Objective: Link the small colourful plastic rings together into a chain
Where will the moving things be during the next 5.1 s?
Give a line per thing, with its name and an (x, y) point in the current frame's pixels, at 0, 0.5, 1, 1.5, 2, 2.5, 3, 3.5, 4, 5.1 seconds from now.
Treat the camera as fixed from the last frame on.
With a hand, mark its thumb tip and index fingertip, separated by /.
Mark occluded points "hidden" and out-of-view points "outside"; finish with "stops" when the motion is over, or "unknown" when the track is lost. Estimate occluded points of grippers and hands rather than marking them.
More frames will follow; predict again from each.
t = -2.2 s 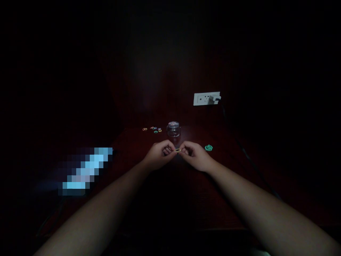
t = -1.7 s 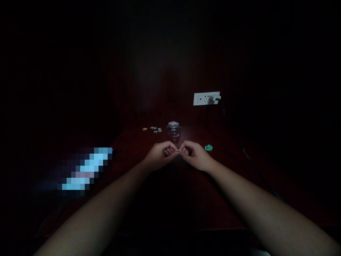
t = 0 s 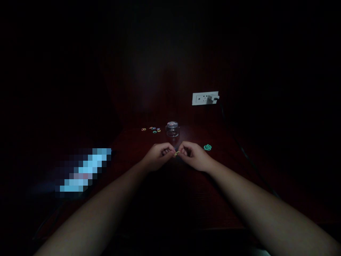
left hand: (175, 152)/(176, 155) (177, 155)/(177, 157) (177, 156)/(176, 155) (176, 155)/(176, 153) (176, 155)/(176, 155) (177, 155)/(176, 154) (178, 158)/(176, 157) (177, 154)/(175, 154) (178, 155)/(176, 154) (174, 148)/(174, 148)

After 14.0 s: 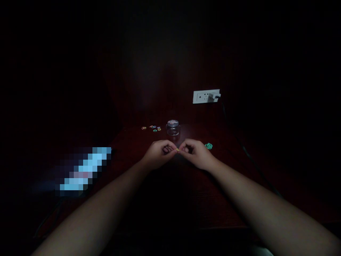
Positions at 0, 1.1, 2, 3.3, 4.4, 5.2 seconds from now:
right hand: (178, 152)/(180, 152) (180, 150)/(180, 151) (182, 150)/(181, 151) (181, 152)/(180, 153) (179, 155)/(183, 160) (179, 155)/(185, 160)

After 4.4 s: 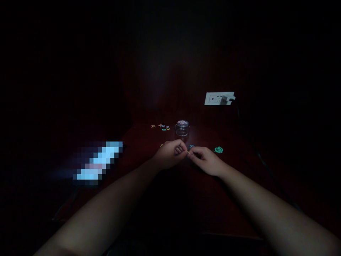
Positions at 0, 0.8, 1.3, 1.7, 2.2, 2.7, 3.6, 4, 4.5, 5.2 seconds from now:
right hand: (188, 156)/(192, 162) (189, 156)/(194, 161) (188, 155)/(192, 160) (188, 154)/(191, 157) (189, 158)/(190, 158) (189, 158)/(192, 159) (187, 157)/(189, 155) stops

